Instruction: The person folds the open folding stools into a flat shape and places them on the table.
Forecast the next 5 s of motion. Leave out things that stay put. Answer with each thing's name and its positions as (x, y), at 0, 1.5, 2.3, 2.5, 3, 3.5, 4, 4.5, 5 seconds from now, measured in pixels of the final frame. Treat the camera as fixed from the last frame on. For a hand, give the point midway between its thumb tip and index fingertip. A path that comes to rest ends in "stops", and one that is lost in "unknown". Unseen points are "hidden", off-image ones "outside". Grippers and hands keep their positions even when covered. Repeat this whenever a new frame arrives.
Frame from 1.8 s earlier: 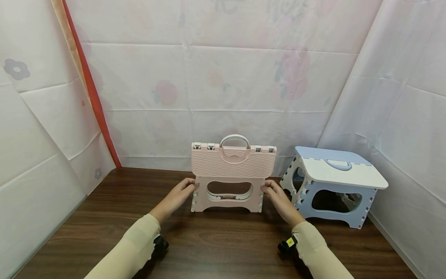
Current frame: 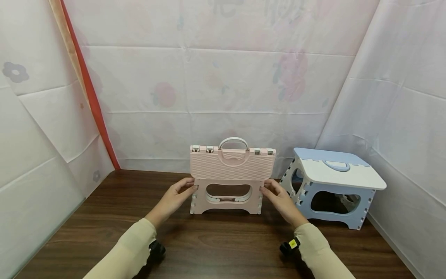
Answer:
pink folding stool: (231, 181) (231, 183) (230, 182) (230, 183) (229, 184) (229, 186) (228, 187) (227, 188) (227, 191)
left hand: (191, 184) (191, 187) (192, 187) (191, 188) (190, 190) stops
right hand: (255, 187) (256, 191) (256, 190) (256, 190) (256, 191) (255, 193) (255, 194) stops

